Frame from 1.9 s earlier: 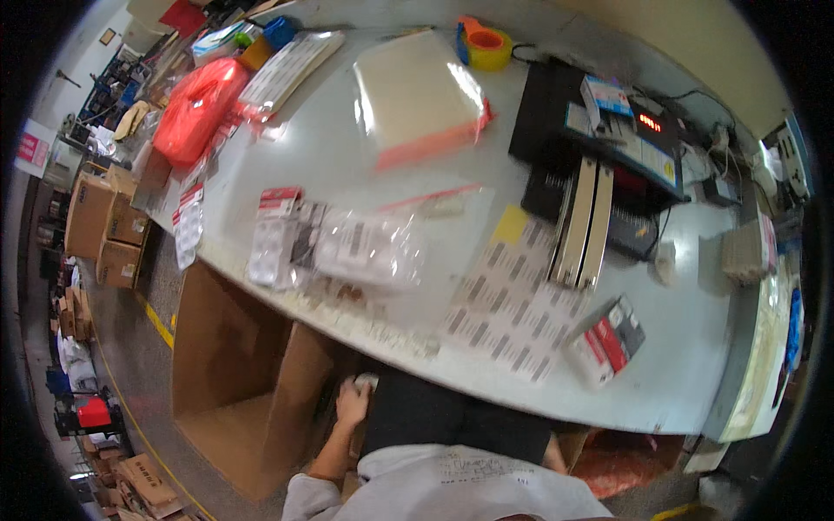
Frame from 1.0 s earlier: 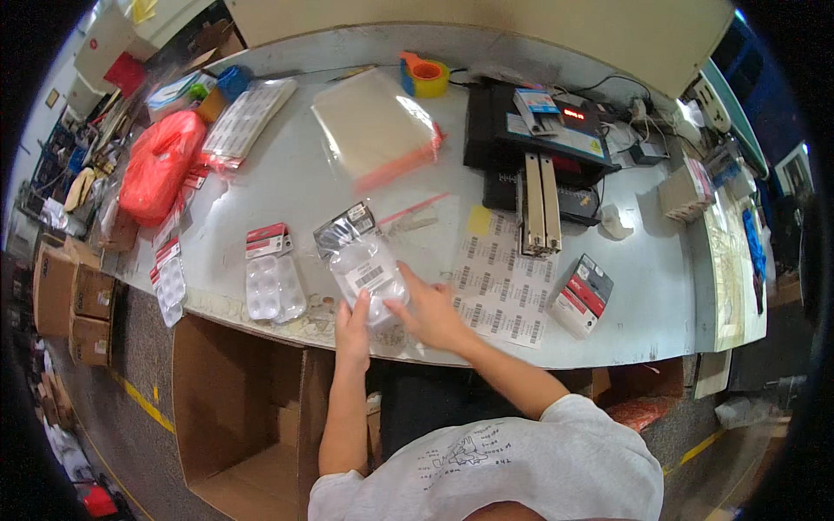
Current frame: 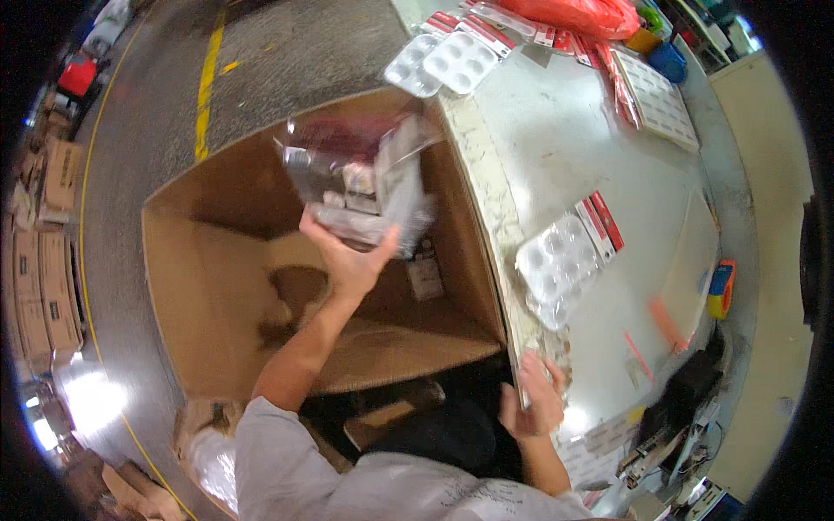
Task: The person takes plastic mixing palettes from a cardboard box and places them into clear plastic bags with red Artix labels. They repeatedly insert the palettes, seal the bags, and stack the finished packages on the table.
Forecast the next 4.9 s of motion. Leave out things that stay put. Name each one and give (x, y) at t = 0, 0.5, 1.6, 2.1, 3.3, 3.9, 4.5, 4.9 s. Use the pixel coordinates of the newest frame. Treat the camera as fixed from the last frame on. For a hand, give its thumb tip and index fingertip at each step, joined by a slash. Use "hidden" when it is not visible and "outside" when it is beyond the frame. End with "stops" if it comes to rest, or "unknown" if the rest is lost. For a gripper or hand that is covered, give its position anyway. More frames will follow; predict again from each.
clear barcoded bag of packaged palettes: (358, 180) (402, 215) hidden hidden hidden hidden hidden hidden
small pile of palettes with red headers: (566, 257) (566, 257) (577, 251) (568, 136) (547, 61) hidden hidden hidden
left hand: (392, 231)/(316, 202) (417, 216)/(389, 210) (548, 285)/(555, 208) (536, 173)/(547, 102) (524, 75)/(536, 40) outside outside (500, 505)/(503, 506)
right hand: (505, 381)/(518, 366) (523, 422)/(539, 397) (536, 427)/(552, 418) (536, 419)/(553, 410) (526, 425)/(542, 413) outside outside (343, 508)/(343, 518)

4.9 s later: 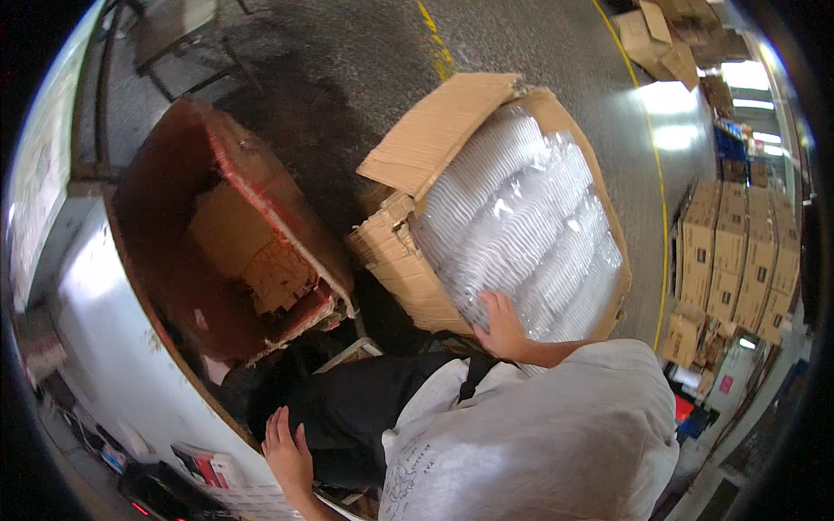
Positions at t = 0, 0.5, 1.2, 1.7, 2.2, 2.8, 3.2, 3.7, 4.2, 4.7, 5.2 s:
stack of bagged white palettes: hidden hidden (486, 271) (477, 267) (477, 254) (471, 251) (526, 216) (628, 205) (260, 479) (314, 510) (316, 512)
left hand: (301, 428)/(285, 410) (329, 419)/(316, 402) (326, 402)/(319, 387) (320, 390)/(314, 376) (312, 378)/(307, 364) (309, 367)/(301, 353) (307, 372)/(297, 357) (320, 394)/(308, 379) outside (350, 510)/(317, 492) (343, 512)/(318, 487)
right hand: (477, 327)/(482, 294) (464, 308)/(486, 278) (468, 297)/(483, 257) (467, 294)/(472, 254) (456, 283)/(463, 244) (460, 279)/(468, 241) (523, 256)/(527, 228) (641, 255)/(625, 206) (314, 479)/(265, 466) outside/(304, 502) outside/(245, 508)

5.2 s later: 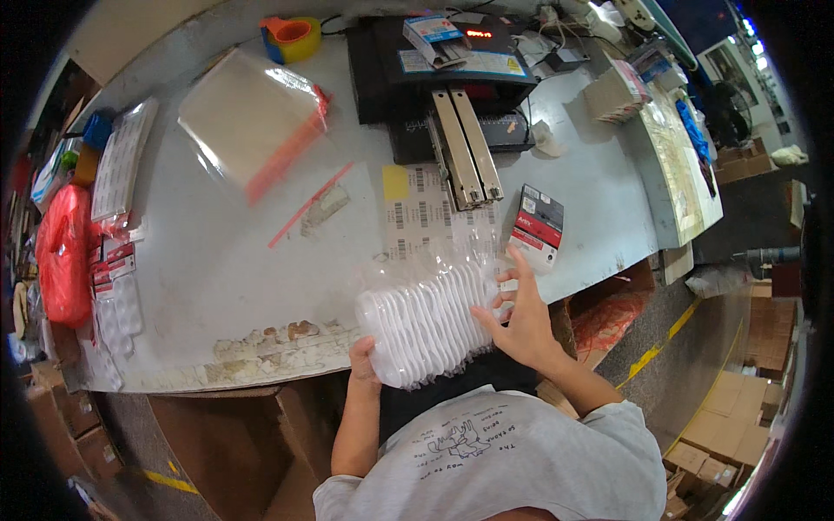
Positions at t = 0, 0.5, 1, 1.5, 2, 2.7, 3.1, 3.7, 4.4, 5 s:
stack of bagged white palettes: (427, 322) (430, 331) (433, 367) (446, 416) (430, 414) (430, 400) (443, 381) (460, 375) (446, 322) (463, 327)
half stack of bagged white palettes: hidden hidden hidden hidden hidden hidden hidden hidden (521, 291) (539, 276)
left hand: (367, 341)/(394, 310) (382, 350)/(396, 318) (438, 390)/(436, 343) (463, 403)/(468, 347) (455, 405)/(460, 347) (438, 412)/(444, 344) (433, 412)/(439, 336) (439, 432)/(429, 361) (458, 326)/(412, 293) (476, 335)/(421, 292)
right hand: (477, 313)/(514, 253) (470, 329)/(474, 282) (494, 371)/(491, 309) (519, 392)/(503, 388) (496, 324)/(507, 279) (500, 389)/(477, 353) (484, 386)/(487, 325) (487, 371)/(511, 315) (519, 298)/(525, 261) (543, 290)/(544, 258)

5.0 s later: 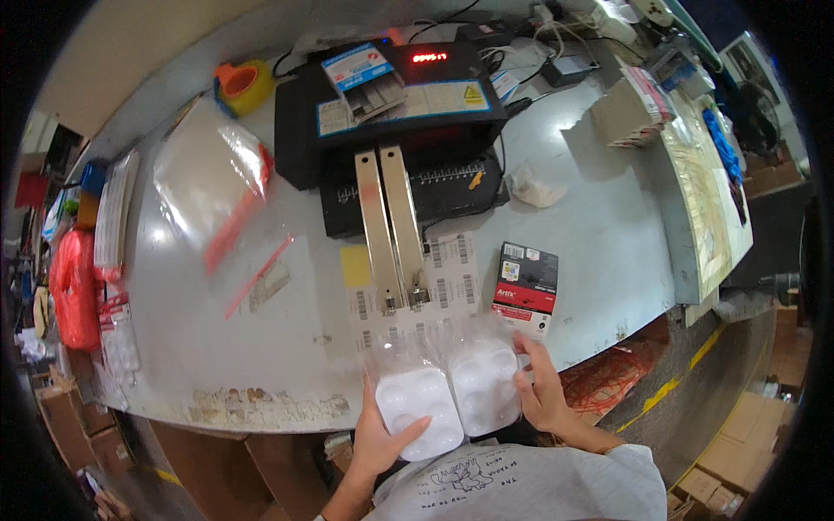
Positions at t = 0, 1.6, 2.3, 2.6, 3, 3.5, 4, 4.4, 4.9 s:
bagged white palette: hidden (422, 408) (439, 418) (416, 412) (424, 428) (418, 364) (296, 361) (251, 359) (251, 359)
red Artix header card: hidden (522, 280) (432, 367) (402, 353) (404, 348) (391, 282) (255, 310) (209, 330) (209, 330)
bagged white palette: hidden hidden hidden hidden hidden hidden hidden (419, 409) (437, 426)
red Artix header card: hidden hidden hidden hidden hidden hidden (524, 282) (533, 312) (445, 368)
left hand: (426, 421)/(376, 367) (380, 382)/(385, 382) (413, 384)/(416, 383) (368, 376)/(374, 369) (372, 369)/(380, 382) (369, 312)/(374, 331) (263, 340)/(260, 340) (388, 393)/(387, 392) (413, 393)/(415, 393)
right hand: (512, 376)/(521, 337) (515, 301)/(522, 256) (446, 375)/(452, 355) (466, 360)/(464, 360) (465, 358)/(465, 372) (447, 293)/(445, 305) (517, 307)/(530, 254) (524, 321)/(528, 270) (441, 393)/(451, 363)

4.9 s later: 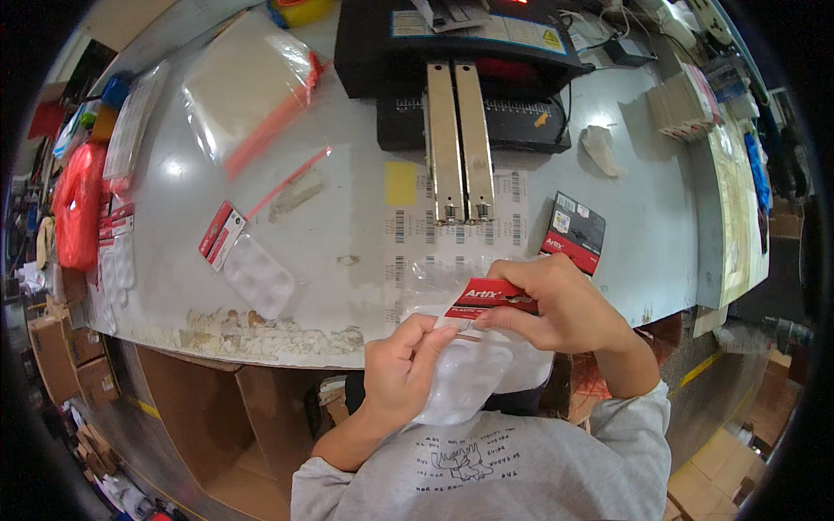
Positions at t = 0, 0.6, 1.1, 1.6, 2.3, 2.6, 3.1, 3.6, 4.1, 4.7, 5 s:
bagged white palette: (463, 375) (444, 352) (443, 303) (448, 298) (311, 281) stops
red Artix header card: (491, 303) (445, 260) (438, 209) (440, 203) (289, 213) stops
bagged white palette: hidden hidden hidden hidden (442, 347) (462, 370) (451, 363) (444, 361) (449, 294) (276, 279) (276, 279)
red Artix header card: hidden hidden hidden hidden (578, 243) (503, 288) (464, 286) (439, 275) (440, 210) (250, 219) (250, 219)
red Artix header card: hidden hidden hidden hidden hidden hidden hidden hidden hidden (566, 235) (580, 248)
left hand: (447, 331)/(447, 332) (400, 281)/(405, 299) (401, 229)/(406, 253) (404, 230)/(406, 249) (412, 306)/(396, 300) (443, 334)/(448, 323) (408, 311)/(411, 312) (394, 292)/(400, 309) (402, 230)/(407, 251) (471, 314)/(455, 299) (503, 323)/(486, 320)
right hand: (483, 332)/(497, 300) (500, 282)/(497, 299) (492, 229)/(485, 241) (491, 222)/(484, 234) (571, 260)/(594, 210) (493, 324)/(500, 283) (508, 300)/(509, 285) (500, 300)/(497, 314) (495, 228)/(491, 240) (549, 272)/(576, 210) (574, 250)/(590, 216)

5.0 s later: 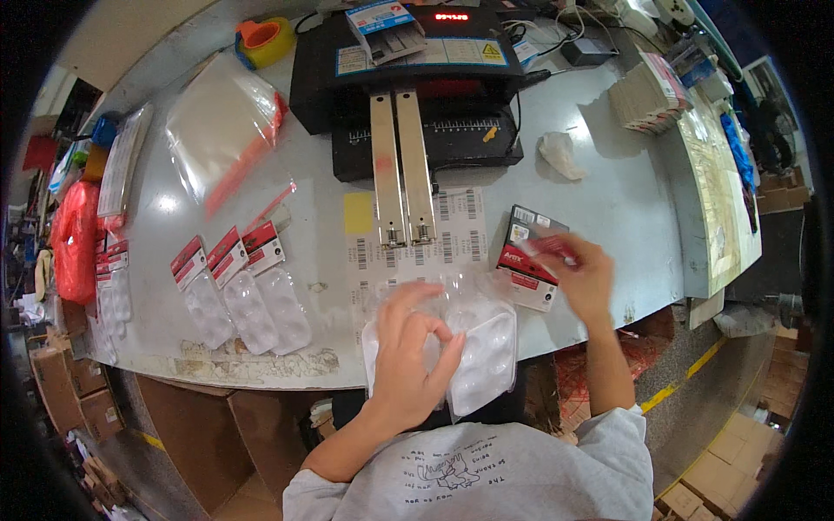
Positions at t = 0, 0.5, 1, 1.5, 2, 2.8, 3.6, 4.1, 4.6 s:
bagged white palette: (477, 354) (431, 382) (407, 374) (409, 324) (319, 328) stops
red Artix header card: (541, 257) (461, 306) (410, 297) (393, 236) (301, 245) (346, 278) stops
bagged white palette: hidden hidden hidden hidden hidden (418, 392) (410, 377) (407, 317) (391, 325)
red Artix header card: hidden hidden hidden hidden (531, 250) (475, 318) (411, 294) (398, 231) (372, 238)
left hand: (460, 337)/(442, 335) (421, 345)/(431, 342) (372, 328)/(380, 332) (365, 265)/(367, 288) (285, 270)/(289, 271) (395, 348)/(402, 348) (366, 321)/(379, 324) (363, 257)/(369, 272) (331, 263)/(337, 270)
right hand: (536, 259)/(551, 223) (458, 338)/(471, 303) (464, 316)/(469, 303) (446, 256)/(444, 268) (511, 251)/(530, 202) (468, 340)/(477, 295) (469, 316)/(465, 329) (448, 249)/(442, 265) (483, 242)/(482, 231)

